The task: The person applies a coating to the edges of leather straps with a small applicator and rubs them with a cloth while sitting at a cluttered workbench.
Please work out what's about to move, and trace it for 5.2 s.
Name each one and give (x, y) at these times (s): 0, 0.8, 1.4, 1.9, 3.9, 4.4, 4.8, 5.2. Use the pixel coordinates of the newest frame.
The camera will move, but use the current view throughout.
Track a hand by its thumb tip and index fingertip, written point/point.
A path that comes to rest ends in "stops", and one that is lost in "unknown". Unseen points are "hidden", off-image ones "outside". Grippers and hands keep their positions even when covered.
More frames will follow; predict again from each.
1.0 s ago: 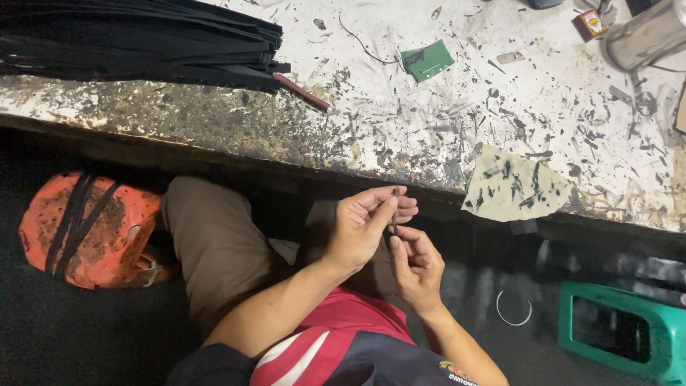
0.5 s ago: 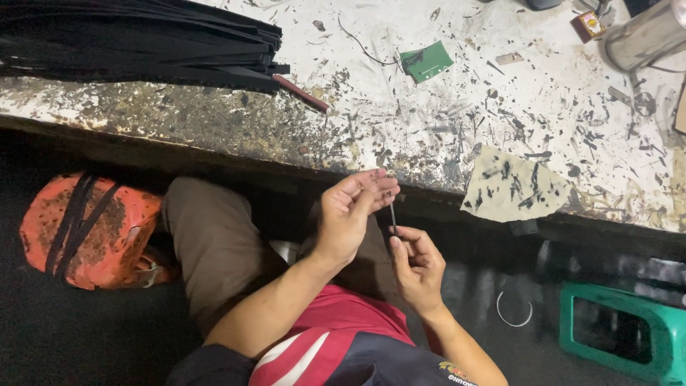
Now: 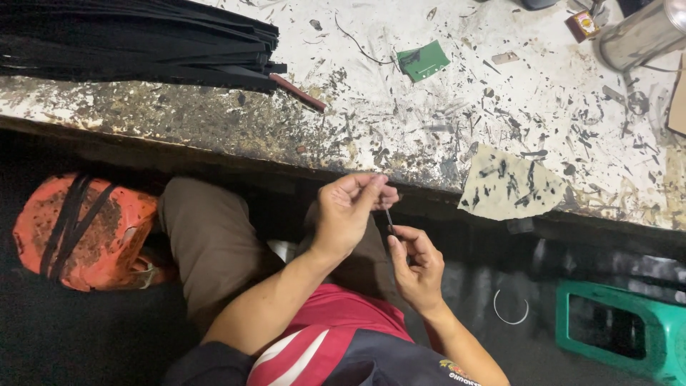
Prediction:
thin dark applicator stick: (389, 221) (387, 228) (494, 219) (545, 168) (511, 138) stops
stained beige cloth: (510, 184) (510, 184) (510, 184) (544, 146) (551, 150) stops
left hand: (380, 180)/(387, 177) (388, 195)/(397, 194) (384, 175)/(396, 165) (401, 120)/(406, 129) (383, 115)/(390, 132) (387, 118)/(392, 122) (384, 120)/(389, 122) (367, 108)/(374, 128)
right hand: (394, 239)/(392, 226) (392, 241)/(392, 229) (492, 231)/(490, 225) (545, 176)/(548, 172) (376, 147)/(426, 193) unknown

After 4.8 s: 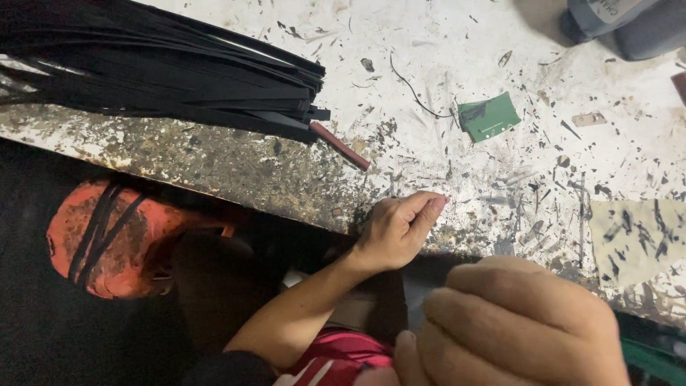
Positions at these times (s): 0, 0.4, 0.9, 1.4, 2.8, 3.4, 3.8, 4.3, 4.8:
black leather strap: hidden hidden hidden hidden outside (259, 369) (252, 355) (249, 350) (254, 353)
reddish-brown stick tool: (340, 146) (340, 146) (340, 146) (340, 146) (340, 146) (340, 146) (340, 146) (332, 139) (323, 241)
left hand: (439, 207)/(443, 202) (422, 199)/(426, 218) (303, 209)/(309, 207) (213, 176)/(214, 155) outside (266, 277)/(275, 256) (257, 248)/(279, 236) (240, 256)/(252, 235) (251, 258)/(262, 236)

